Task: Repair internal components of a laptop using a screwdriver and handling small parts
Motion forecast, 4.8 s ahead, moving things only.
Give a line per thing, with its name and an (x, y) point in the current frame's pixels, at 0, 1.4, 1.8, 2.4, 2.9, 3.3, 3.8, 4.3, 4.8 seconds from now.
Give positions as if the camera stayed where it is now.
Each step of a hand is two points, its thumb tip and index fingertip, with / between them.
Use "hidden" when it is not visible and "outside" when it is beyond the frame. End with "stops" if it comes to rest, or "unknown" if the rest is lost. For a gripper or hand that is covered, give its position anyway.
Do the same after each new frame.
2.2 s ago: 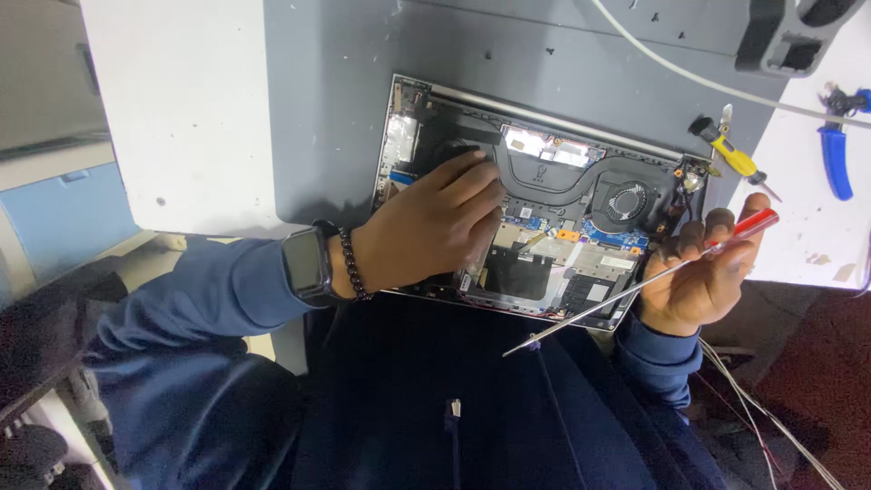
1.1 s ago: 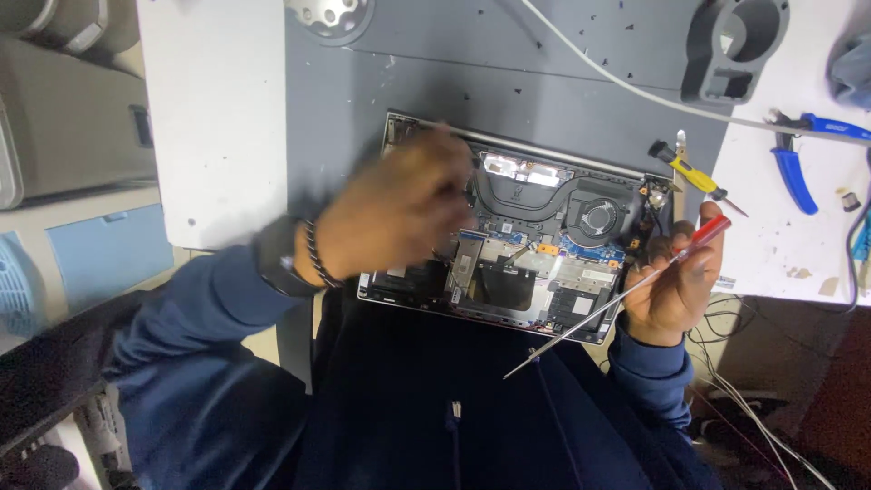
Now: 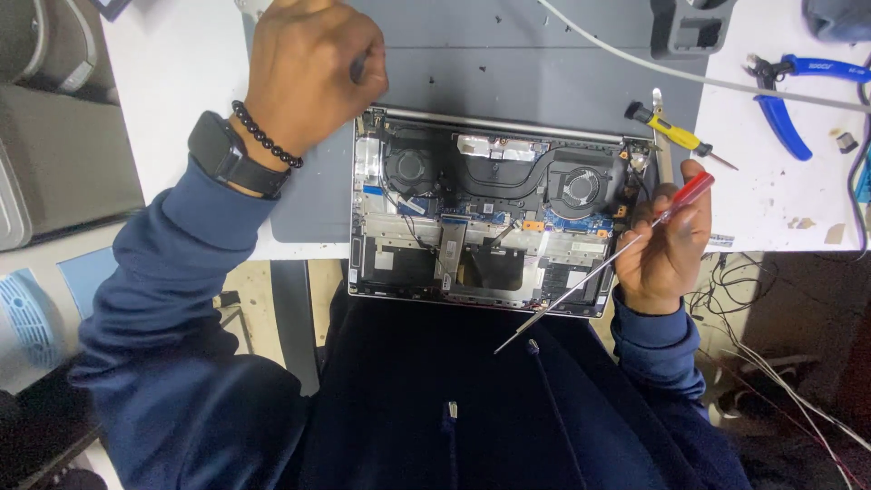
long red-handled screwdriver: (615, 256) (670, 317) (674, 299) (669, 292) (669, 289) (657, 283) (638, 267) (660, 274) (600, 225)
left hand: (365, 53)/(359, 66) (462, 305)/(462, 306) (457, 310)/(457, 305) (459, 319)/(455, 311) (455, 317)/(451, 307) (452, 307)/(445, 304) (417, 292)/(409, 302) (439, 287)/(417, 223) (432, 283)/(408, 230)
right hand: (687, 211)/(689, 170) (832, 348)/(803, 322) (835, 333)/(831, 313) (828, 321)/(827, 288) (830, 327)/(822, 305) (816, 323)/(822, 304) (766, 293)/(745, 263) (810, 321)/(800, 327) (736, 280)/(702, 231)

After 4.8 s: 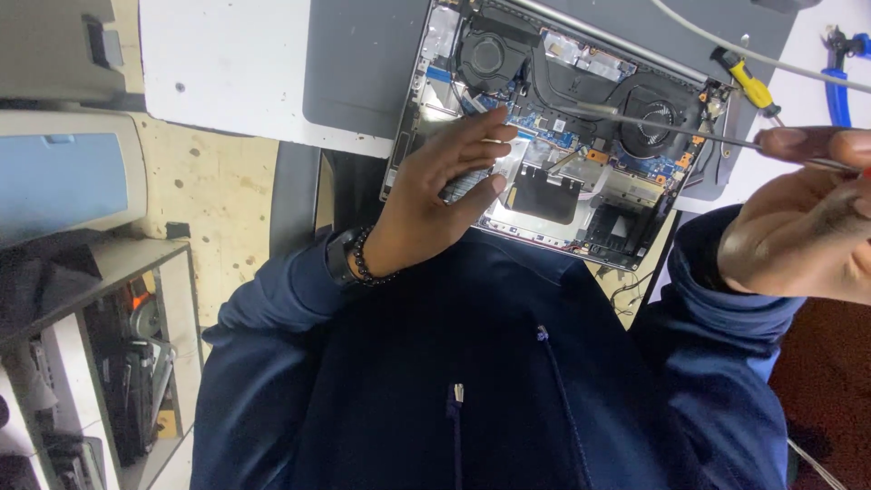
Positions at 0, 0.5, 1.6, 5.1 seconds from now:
long red-handled screwdriver: (714, 137) (684, 116) (675, 96) (708, 112)
left hand: (504, 185)/(498, 111) (494, 185)/(500, 132) (492, 184)/(501, 136) (725, 88)/(740, 103)
right hand: outside/(842, 145) (868, 121)/(817, 93) (837, 89)/(765, 93) (736, 39)/(681, 42)

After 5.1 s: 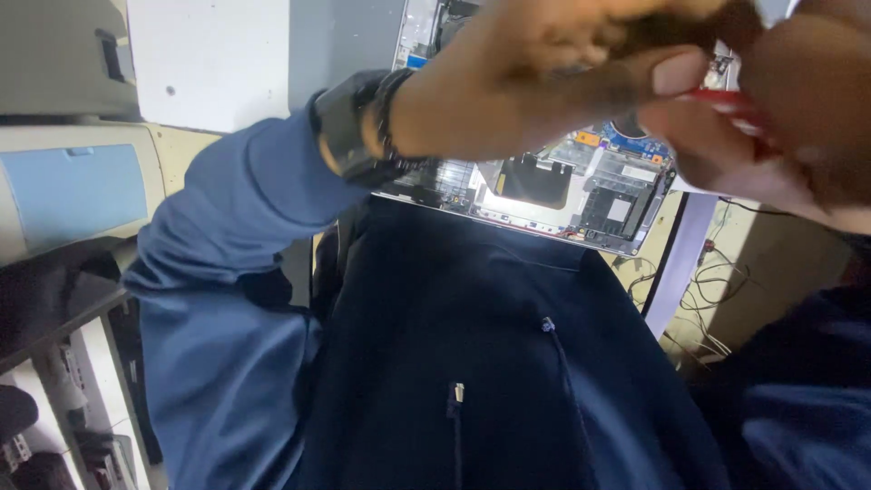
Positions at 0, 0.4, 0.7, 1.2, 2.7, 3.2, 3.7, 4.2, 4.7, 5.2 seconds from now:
long red-handled screwdriver: (701, 98) (720, 26) (696, 69) (675, 44) (717, 13) (747, 43) (808, 191) (778, 211) (739, 164) (731, 170)
left hand: (680, 76)/(706, 89) (675, 31)/(706, 46) (699, 18)/(705, 74) (734, 39)/(735, 36) (770, 88)/outside (780, 45)/(767, 69) outside outside outside outside
right hand: (737, 21)/(681, 27) (724, 73)/(669, 59) (778, 113)/(805, 79) (725, 11)/(607, 60) outside (761, 85)/outside outside/(812, 174) (820, 159)/(870, 115) (770, 119)/(797, 82) (761, 131)/(790, 97)

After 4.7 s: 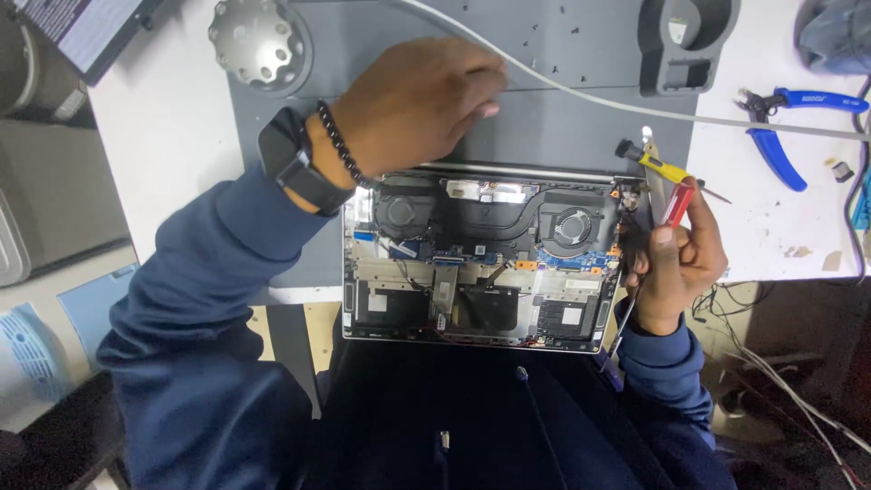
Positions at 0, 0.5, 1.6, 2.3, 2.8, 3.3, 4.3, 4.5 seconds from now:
long red-handled screwdriver: (651, 265) (648, 267) (658, 273) (694, 401) (666, 391) (659, 382) (634, 357) (630, 361)
left hand: (487, 105)/(477, 102) (504, 27)/(493, 42) unknown
right hand: (665, 228)/(691, 183) (665, 233)/(691, 192) (673, 229)/(698, 187) (823, 424)/(791, 396) (826, 467)/(769, 456) (826, 459)/(766, 444) (739, 416)/(747, 423) (695, 416)/(735, 434)

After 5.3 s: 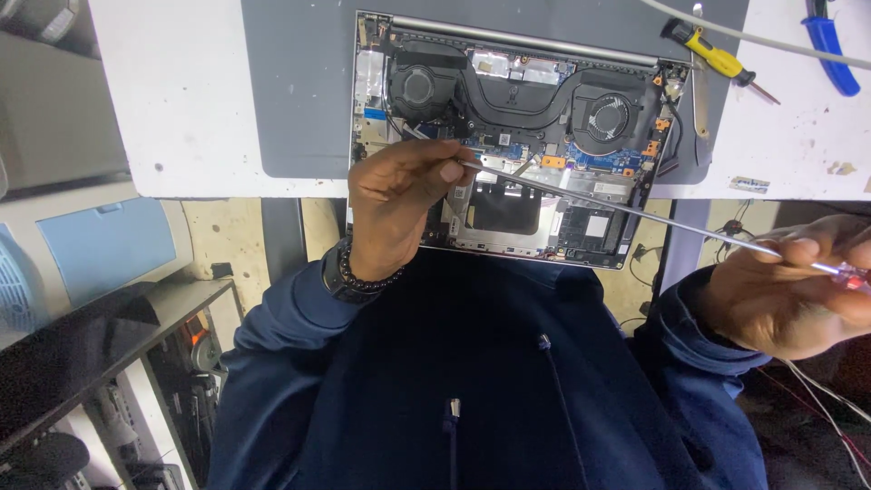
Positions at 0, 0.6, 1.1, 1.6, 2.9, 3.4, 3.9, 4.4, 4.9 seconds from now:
long red-handled screwdriver: (680, 226) (685, 230) (684, 232) (685, 231) (684, 210) (679, 207) (686, 200) (681, 198) (691, 198)
left hand: (456, 172)/(457, 149) (457, 168)/(467, 162) (461, 171)/(475, 163) (463, 170)/(474, 157) (448, 166)/(456, 170) (451, 165)/(453, 163) (440, 176)/(456, 182) (431, 157)/(432, 151) (433, 155)/(436, 154)
right hand: (848, 294)/(866, 258) (846, 281)/(850, 281) (858, 298)/(845, 293) (845, 281)/(846, 278) (854, 267)/(858, 223) (855, 250)/(844, 228) (869, 224)/(840, 200) (810, 235)/(834, 207) (786, 224)/(861, 206)

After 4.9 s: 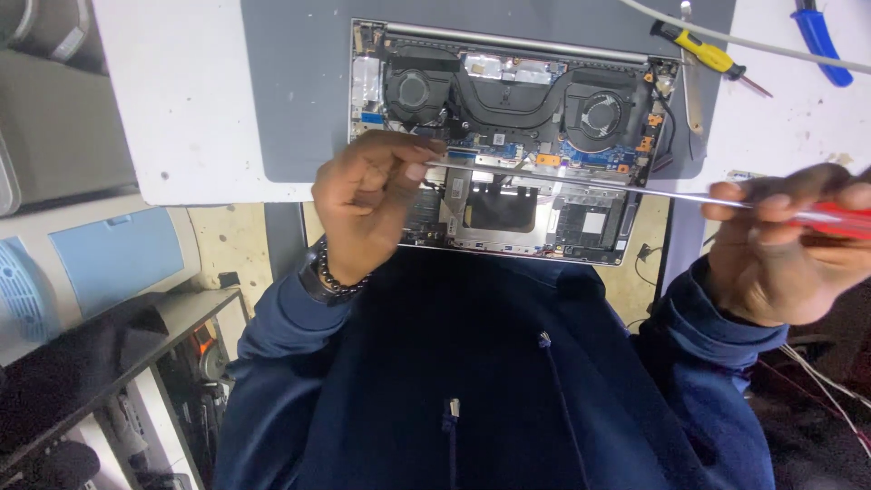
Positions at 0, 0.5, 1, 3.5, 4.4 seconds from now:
long red-handled screwdriver: (667, 195) (654, 186) (737, 38) outside outside
left hand: (419, 160)/(422, 159) (375, 151)/(377, 148) (339, 145)/(337, 147) (406, 154)/(404, 153) (558, 190)/(569, 184)
right hand: (771, 219)/(841, 199) (733, 223)/(775, 198) (839, 71)/(852, 57) outside (802, 208)/(831, 194)

